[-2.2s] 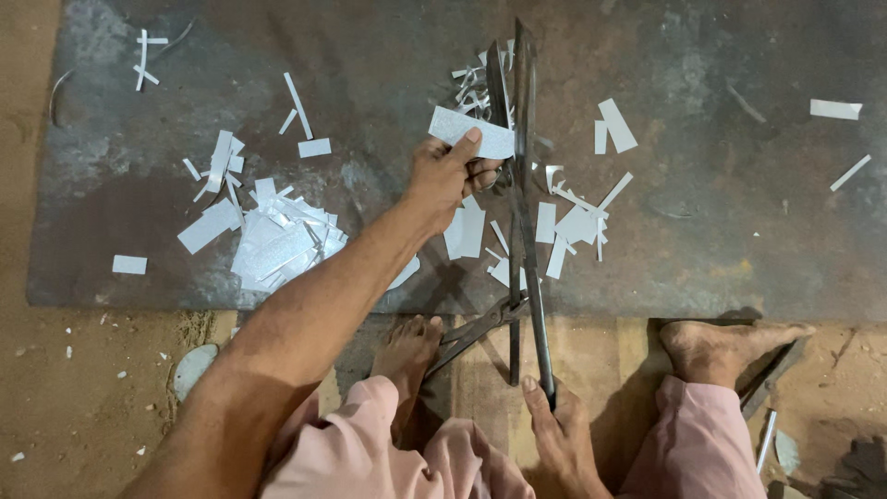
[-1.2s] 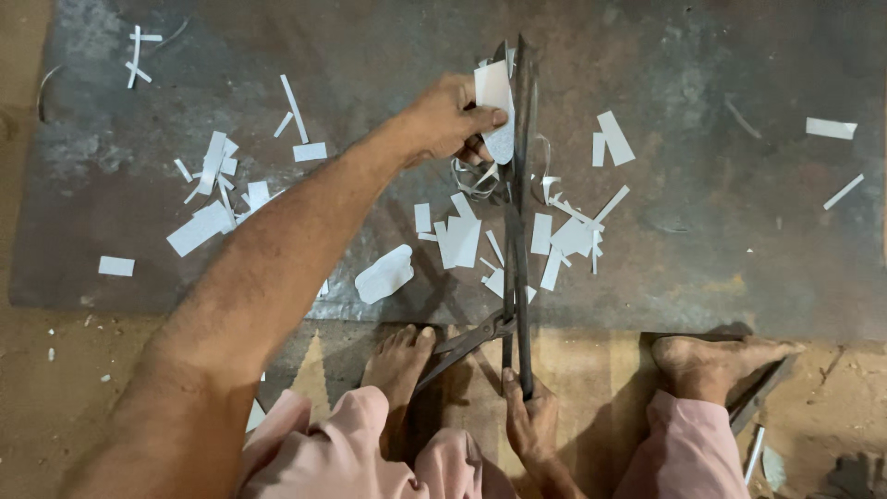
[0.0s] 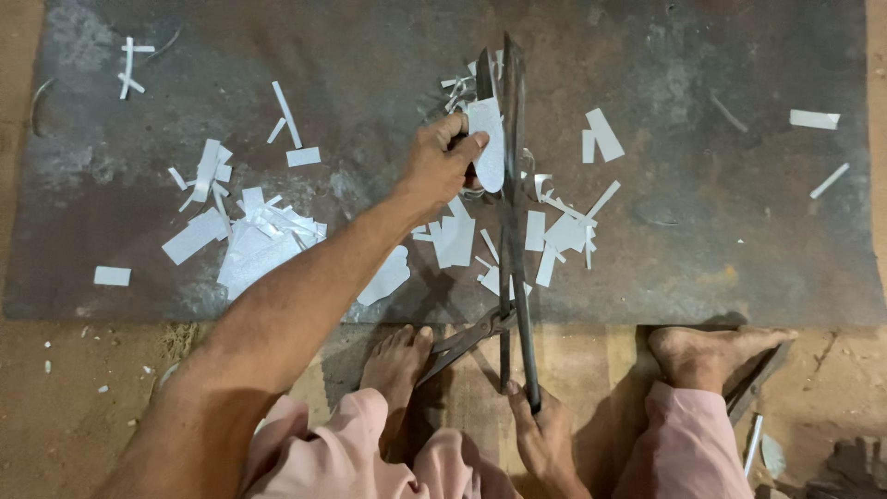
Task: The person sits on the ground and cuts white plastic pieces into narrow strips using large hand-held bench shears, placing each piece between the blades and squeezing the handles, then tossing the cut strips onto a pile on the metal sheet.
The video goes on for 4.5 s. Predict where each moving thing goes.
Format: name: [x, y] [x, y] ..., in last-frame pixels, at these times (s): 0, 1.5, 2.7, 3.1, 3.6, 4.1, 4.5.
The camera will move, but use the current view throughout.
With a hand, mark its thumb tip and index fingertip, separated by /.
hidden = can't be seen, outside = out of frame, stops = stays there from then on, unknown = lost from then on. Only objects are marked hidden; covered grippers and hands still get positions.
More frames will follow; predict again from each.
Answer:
white plastic piece: [486, 144] [485, 170] [485, 146] [485, 134] [484, 169] [481, 143] [477, 141]
left hand: [486, 135]/[479, 152] [488, 164]/[486, 172] [490, 154]/[484, 143] [479, 144]/[482, 128] [478, 178]/[478, 164] [474, 153]/[464, 129] [470, 143]/[463, 128]
right hand: [514, 383]/[515, 413] [507, 380]/[521, 361] [506, 380]/[519, 350] [506, 374]/[518, 352] [523, 417]/[525, 441] [515, 397]/[518, 431] [501, 355]/[505, 383]

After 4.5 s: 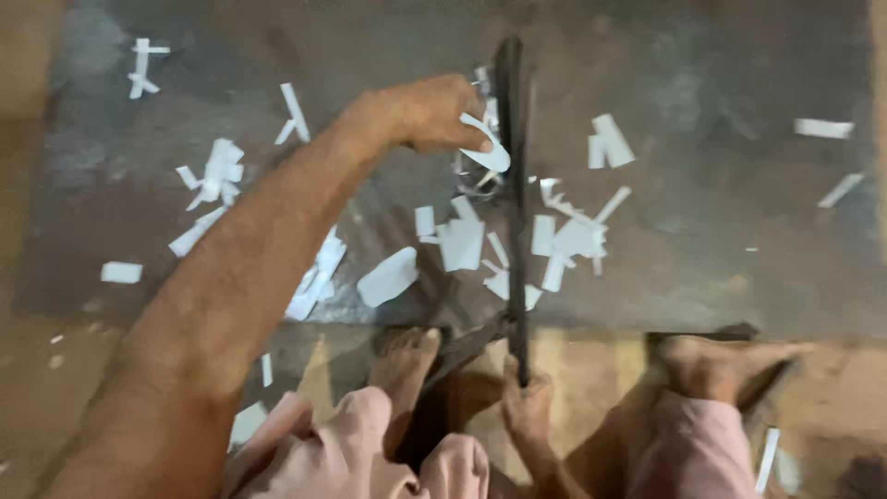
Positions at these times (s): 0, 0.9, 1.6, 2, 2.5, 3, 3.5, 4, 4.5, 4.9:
large metal bench shears: [517, 215] [517, 236] [553, 313] [554, 321] [532, 274] [531, 250] [526, 211] [519, 222] [548, 202] [548, 202]
white plastic piece: hidden hidden hidden hidden hidden hidden hidden [294, 262] [345, 173] [516, 251]
left hand: [480, 146]/[472, 132] [458, 299]/[477, 297] outside outside outside outside [293, 258]/[282, 235] [285, 269]/[273, 240] [334, 172]/[339, 158] [512, 243]/[522, 224]
right hand: [507, 361]/[511, 390] [517, 376]/[527, 369] [519, 357]/[518, 355] [506, 353]/[506, 349] [474, 351]/[485, 343] [494, 356]/[499, 345] [523, 364]/[507, 358] [525, 360]/[508, 356] [559, 331]/[552, 323] [494, 317]/[534, 260]

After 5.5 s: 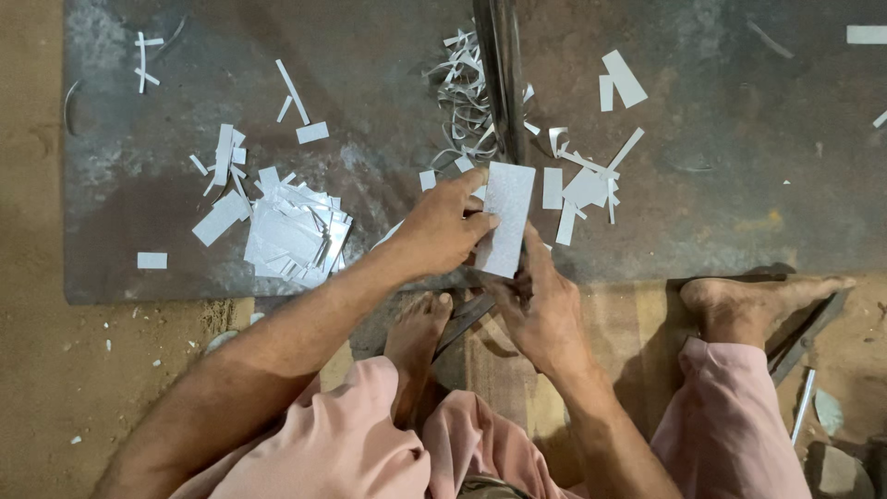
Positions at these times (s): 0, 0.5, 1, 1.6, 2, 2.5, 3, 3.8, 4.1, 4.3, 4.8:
large metal bench shears: [511, 146] [511, 146] [511, 146] [519, 175] [518, 172] [521, 174] [523, 173] [520, 171] stops
white plastic piece: [506, 219] [497, 222] [502, 237] [446, 15] [479, 59] [480, 66] [485, 69] [484, 66] [483, 62] [481, 66] [486, 117]
left hand: [495, 218]/[490, 170] [486, 226]/[490, 181] [477, 242]/[490, 213] [442, 29]/outside [471, 73]/[465, 38] [474, 80]/[468, 47] [480, 81]/[476, 50] [480, 78]/[477, 46] [480, 49]/[485, 45] [484, 53]/[489, 44] [486, 102]/[493, 99]
right hand: [495, 287]/[526, 225] [487, 280]/[541, 196] [473, 290]/[499, 198] [533, 361]/[548, 387] [538, 371]/[553, 402] [540, 367]/[553, 399] [531, 349]/[539, 339] [519, 326]/[529, 326] [524, 325]/[538, 311] [514, 332]/[525, 331] [540, 319]/[538, 344]

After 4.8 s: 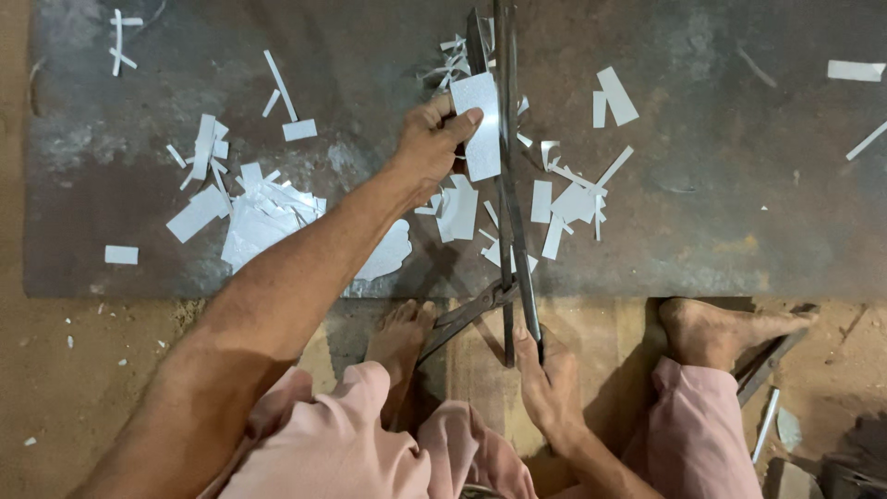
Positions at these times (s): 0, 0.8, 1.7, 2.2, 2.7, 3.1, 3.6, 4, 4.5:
white plastic piece: [480, 126] [484, 125] [482, 104] [487, 133] [488, 131] [483, 123] [474, 101] [457, 94] [458, 122]
left hand: [480, 112]/[488, 109] [486, 110]/[491, 111] [490, 108]/[488, 122] [496, 144]/[496, 159] [496, 139]/[494, 148] [494, 130]/[483, 97] [479, 116]/[458, 103] [444, 91]/[434, 102] [454, 119]/[470, 128]
right hand: [522, 331]/[519, 355] [513, 325]/[512, 349] [505, 313]/[511, 326] [520, 368]/[524, 395] [518, 360]/[522, 379] [518, 359]/[522, 383] [515, 356]/[524, 382] [512, 352]/[518, 374] [518, 372]/[527, 398]

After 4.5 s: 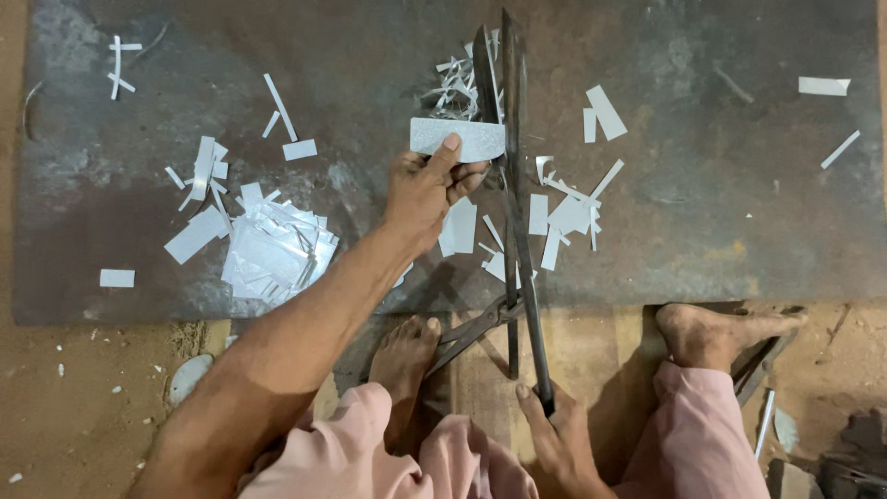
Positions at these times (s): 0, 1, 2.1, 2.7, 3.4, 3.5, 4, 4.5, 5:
white plastic piece: [457, 140] [469, 103] [485, 91] [490, 139] [491, 137] [493, 139] [487, 136] [485, 110] [489, 152]
left hand: [454, 137]/[468, 145] [471, 101]/[475, 106] [491, 90]/[488, 91] [486, 134]/[490, 146] [493, 126]/[493, 133] [493, 126]/[495, 135] [491, 125]/[494, 129] [502, 117]/[491, 120] [499, 165]/[499, 166]
right hand: [522, 385]/[531, 410] [520, 351]/[516, 374] [509, 336]/[524, 323] [520, 373]/[531, 400] [514, 355]/[537, 324] [512, 353]/[539, 320] [506, 342]/[519, 327] [504, 338]/[525, 332] [518, 383]/[523, 354]

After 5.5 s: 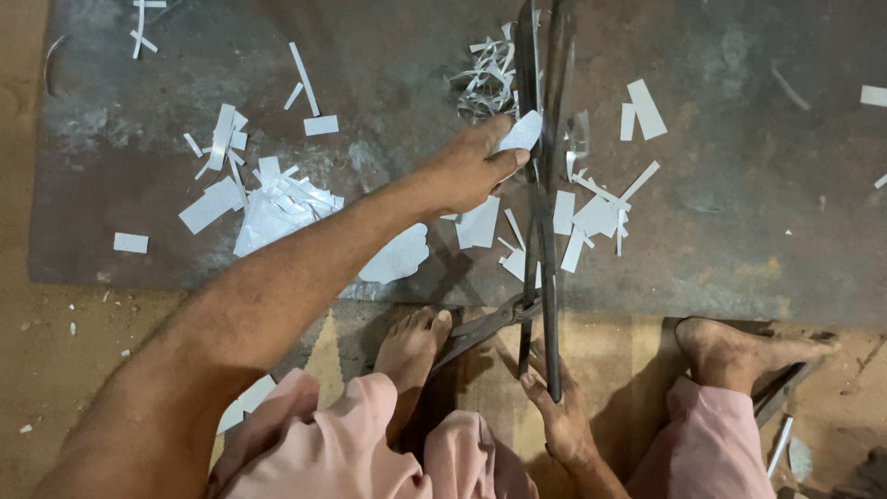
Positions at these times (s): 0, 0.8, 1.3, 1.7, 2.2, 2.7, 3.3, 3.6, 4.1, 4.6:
white plastic piece: [518, 137] [512, 114] [499, 83] [498, 120] [468, 134] [400, 245] [390, 244] stops
white plastic piece: hidden hidden hidden hidden hidden hidden hidden [304, 235] [302, 214] [482, 220]
left hand: [524, 155]/[509, 127] [504, 135]/[497, 108] [496, 64]/[483, 66] [490, 106]/[475, 109] [450, 123]/[442, 129] [378, 256]/[373, 251] [272, 242]/[303, 211] [283, 241]/[306, 225] [308, 209]/[302, 187] [488, 206]/[493, 183]
right hand: [526, 376]/[542, 344] [519, 370]/[534, 338] [516, 356]/[530, 342] [535, 395]/[544, 425] [507, 361]/[519, 354] [522, 214]/[537, 210] [516, 211]/[527, 213] [518, 212]/[526, 216] [512, 206]/[529, 200] [469, 275]/[510, 215]

